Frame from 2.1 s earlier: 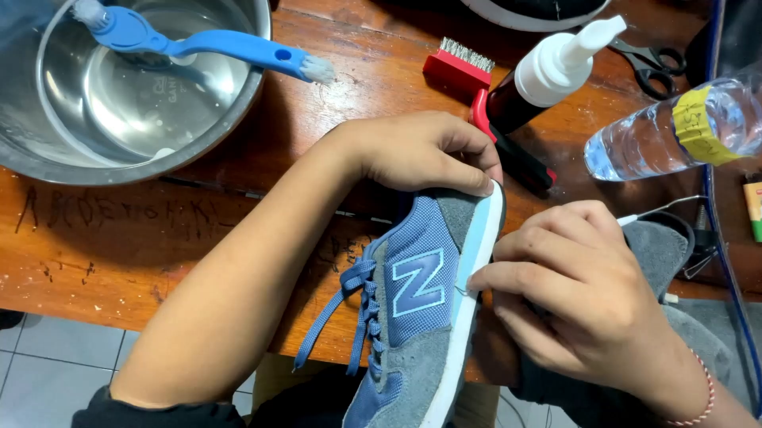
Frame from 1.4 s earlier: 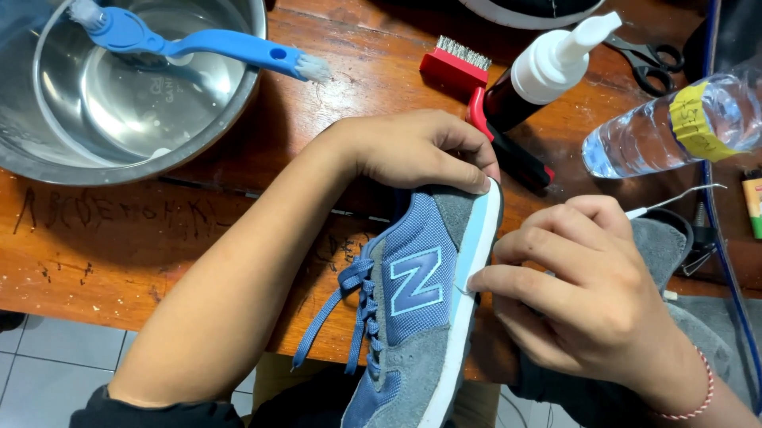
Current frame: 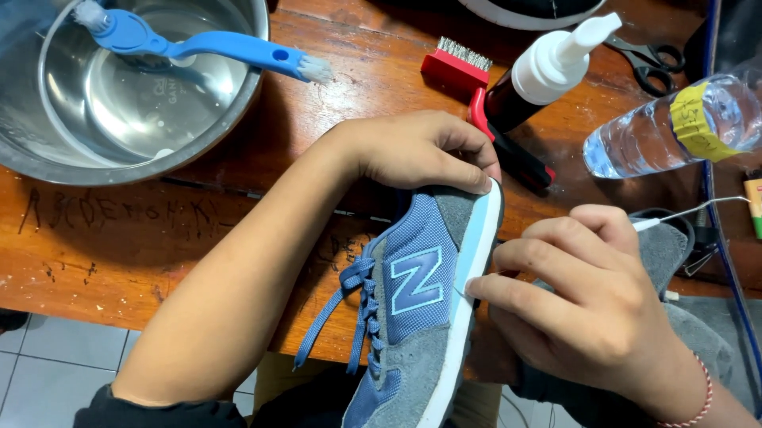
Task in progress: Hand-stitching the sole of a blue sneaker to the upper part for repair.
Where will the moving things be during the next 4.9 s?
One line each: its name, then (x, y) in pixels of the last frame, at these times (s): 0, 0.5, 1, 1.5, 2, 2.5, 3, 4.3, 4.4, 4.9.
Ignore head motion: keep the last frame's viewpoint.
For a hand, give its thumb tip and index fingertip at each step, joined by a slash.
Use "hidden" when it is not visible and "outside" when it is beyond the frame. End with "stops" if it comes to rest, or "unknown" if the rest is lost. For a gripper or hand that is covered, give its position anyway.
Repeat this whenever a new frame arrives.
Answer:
left hand: (490, 187)/(491, 192) (490, 188)/(494, 193) (491, 187)/(492, 192) (491, 187)/(492, 192) (490, 188)/(493, 193) (491, 188)/(491, 193) (489, 188)/(491, 193) (494, 190)/(495, 178) stops
right hand: (481, 288)/(474, 288) (490, 286)/(477, 286) (483, 286)/(477, 286) (489, 291)/(479, 290) (482, 293)/(478, 285) (480, 295)/(481, 282) (481, 290)/(481, 276) (488, 271)/(480, 264) (489, 273)/(480, 263) (485, 280)/(482, 269)

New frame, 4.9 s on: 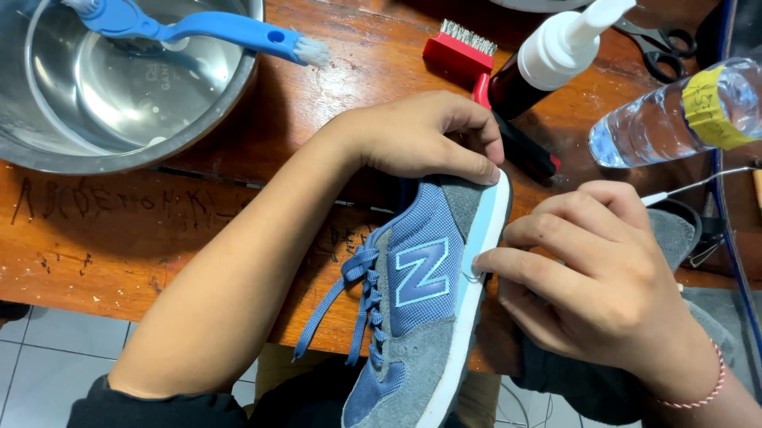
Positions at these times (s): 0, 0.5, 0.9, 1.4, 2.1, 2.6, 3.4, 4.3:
double-ended metal hook tool: (612, 219) (617, 212) (603, 216) (594, 216) (590, 220) (581, 223) (553, 252) (536, 274)
right hand: (487, 271)/(484, 260) (497, 255)/(488, 253) (482, 271)/(482, 264) (493, 274)/(482, 269) (490, 280)/(478, 282) (485, 279)/(477, 267) (456, 280)/(467, 283) (489, 269)/(479, 291)

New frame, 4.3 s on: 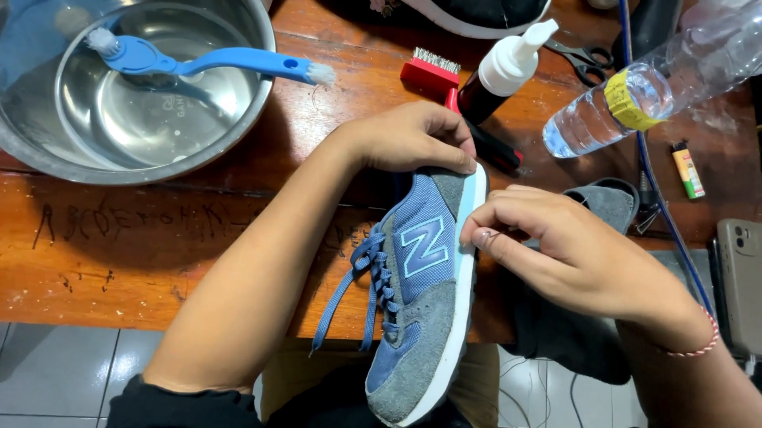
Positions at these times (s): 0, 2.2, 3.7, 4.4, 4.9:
blue and gray sneaker: (423, 283) (416, 278) (437, 280) stops
double-ended metal hook tool: (514, 233) hidden (575, 217) (565, 187) (559, 187)
left hand: (474, 168)/(471, 165) (434, 159)/(489, 129) (432, 198)/(490, 160) stops
right hand: (478, 233)/(471, 257) outside (529, 270)/(509, 282) (512, 224)/(494, 241) (502, 231)/(487, 241)

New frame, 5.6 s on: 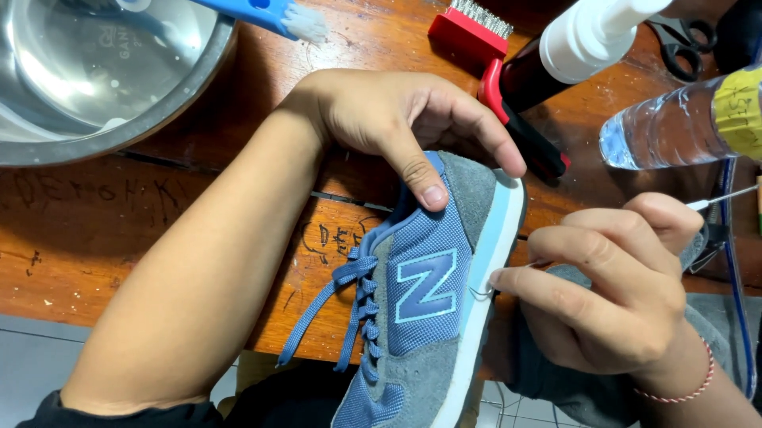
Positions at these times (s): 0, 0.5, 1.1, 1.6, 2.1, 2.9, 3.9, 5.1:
double-ended metal hook tool: (621, 235) (620, 233) (621, 236) (619, 231) (594, 224) (622, 226) (604, 222) (623, 230)
right hand: (539, 277)/(494, 276) (532, 277)/(493, 276) (539, 283)/(488, 277) (531, 270)/(492, 274) (529, 265)/(487, 275) (531, 262)/(492, 266) (528, 264)/(485, 268) (526, 271)/(485, 268)

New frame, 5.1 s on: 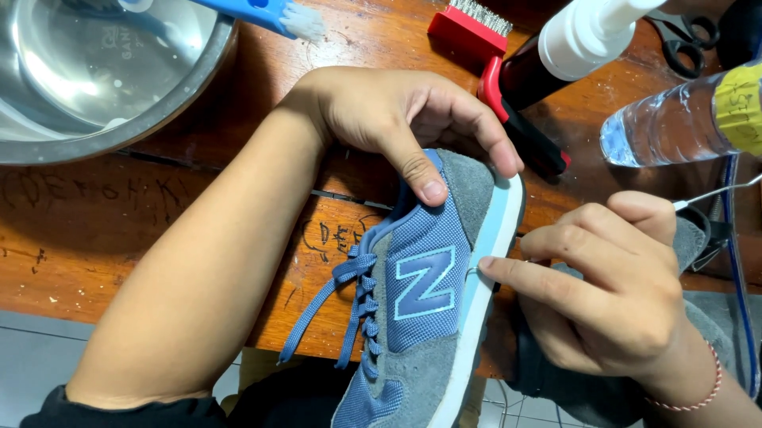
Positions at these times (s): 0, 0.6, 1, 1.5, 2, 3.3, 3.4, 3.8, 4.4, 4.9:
double-ended metal hook tool: (619, 226) (620, 226) (619, 229) (600, 225) (618, 231) (620, 243) (624, 252) (625, 246) stops
right hand: (523, 267)/(483, 264) (528, 262)/(489, 260) (524, 275)/(482, 267) (518, 265)/(485, 268) (532, 268)/(485, 276) (533, 278)/(480, 279) (515, 270)/(482, 280) (536, 282)/(487, 279) (530, 279)/(482, 282) (529, 284)/(487, 279)

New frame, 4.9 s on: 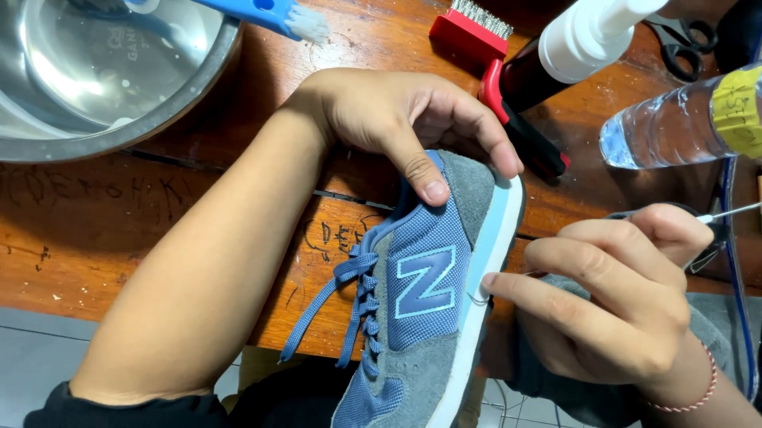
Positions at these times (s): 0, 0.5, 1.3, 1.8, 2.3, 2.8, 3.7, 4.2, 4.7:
double-ended metal hook tool: (624, 244) (618, 245) (618, 245) (616, 242) (611, 236) (607, 234) stops
right hand: (533, 283)/(490, 279) (525, 284)/(480, 281) (523, 289)/(484, 281) (516, 283)/(485, 276) (512, 274)/(484, 273) stops

